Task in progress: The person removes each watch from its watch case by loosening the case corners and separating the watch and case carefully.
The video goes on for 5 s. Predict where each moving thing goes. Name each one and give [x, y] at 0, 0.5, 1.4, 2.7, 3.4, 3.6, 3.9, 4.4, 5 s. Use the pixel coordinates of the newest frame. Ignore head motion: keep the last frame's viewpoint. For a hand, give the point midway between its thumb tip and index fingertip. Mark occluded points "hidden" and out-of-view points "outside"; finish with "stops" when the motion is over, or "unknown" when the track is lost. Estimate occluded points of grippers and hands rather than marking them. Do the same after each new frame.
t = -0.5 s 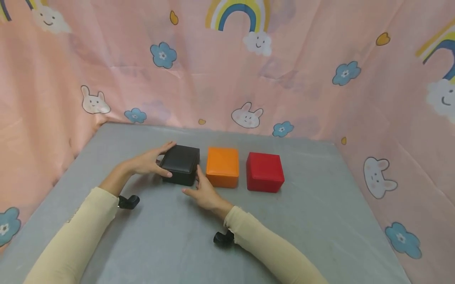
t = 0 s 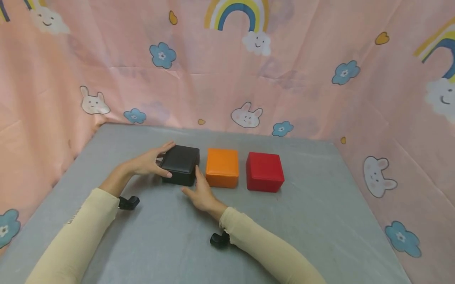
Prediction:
left hand: [182, 158] [181, 159] [182, 156] [186, 148] [185, 144] [185, 140] [182, 133] [175, 131] [175, 144]

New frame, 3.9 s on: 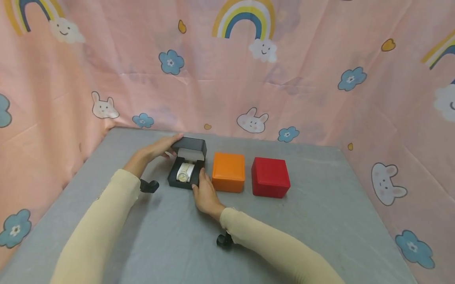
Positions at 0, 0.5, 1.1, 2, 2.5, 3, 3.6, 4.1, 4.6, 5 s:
left hand: [189, 137] [182, 135] [181, 148] [189, 169] stops

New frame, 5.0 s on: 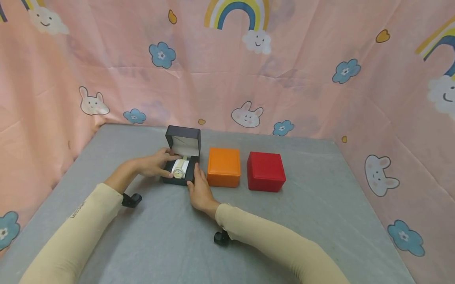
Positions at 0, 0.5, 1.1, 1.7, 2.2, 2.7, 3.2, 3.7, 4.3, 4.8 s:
cream strap wristwatch: [178, 173] [179, 171] [178, 173] [178, 173] [179, 168] [176, 166] [176, 160] [178, 159] [184, 166] [191, 172]
white watch cushion: [181, 167] [182, 167] [180, 168] [181, 168] [181, 162] [177, 159] [176, 156] [178, 157] [184, 162] [191, 166]
left hand: [185, 165] [186, 165] [185, 167] [186, 167] [186, 161] [182, 158] [180, 155] [183, 157] [187, 163] [194, 167]

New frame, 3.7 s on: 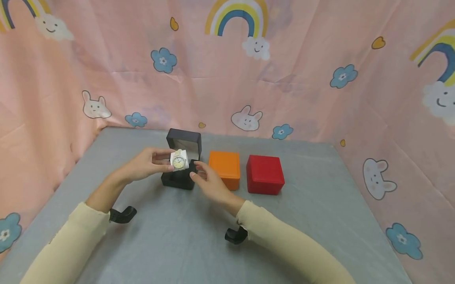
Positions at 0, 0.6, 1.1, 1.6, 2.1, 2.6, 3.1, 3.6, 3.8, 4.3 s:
cream strap wristwatch: [179, 162] [184, 168] [191, 174] [196, 178] [199, 180] [199, 180] [198, 180] [203, 175] stops
white watch cushion: [179, 159] [184, 164] [191, 169] [195, 173] stops
left hand: [183, 160] [188, 165] [194, 169] [198, 172] stops
right hand: [199, 167] [204, 161] [200, 167] [200, 173] [198, 176] [196, 176] [199, 175] [200, 172] stops

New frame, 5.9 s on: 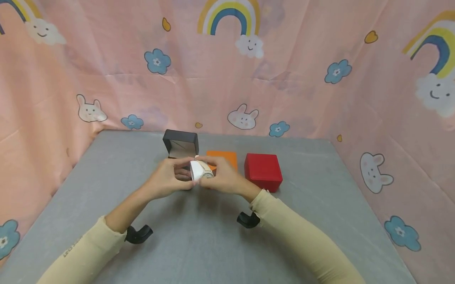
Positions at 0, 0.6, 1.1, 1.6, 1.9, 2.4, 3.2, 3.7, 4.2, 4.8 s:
cream strap wristwatch: [207, 172] [208, 170] [210, 169] [210, 171] [210, 171] [209, 168] [208, 172] [205, 176] [202, 183] [197, 191]
white watch cushion: [197, 170] [197, 168] [196, 168] [195, 169] [195, 168] [190, 165] [178, 163] [175, 164] [174, 165] [175, 168]
left hand: [203, 170] [202, 167] [199, 166] [199, 167] [199, 166] [195, 162] [181, 161] [179, 163] [178, 164] [179, 166]
right hand: [204, 169] [202, 166] [204, 164] [207, 165] [209, 163] [210, 160] [210, 162] [211, 167] [207, 173] [202, 182]

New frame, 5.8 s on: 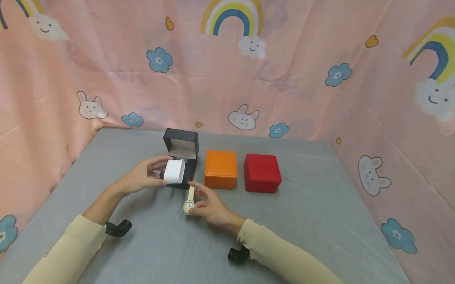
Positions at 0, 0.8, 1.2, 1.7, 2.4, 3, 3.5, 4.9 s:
cream strap wristwatch: [189, 205] [184, 213] [185, 215] stops
right hand: [196, 196] [192, 204] [191, 206] [190, 208] [192, 204] [198, 196] stops

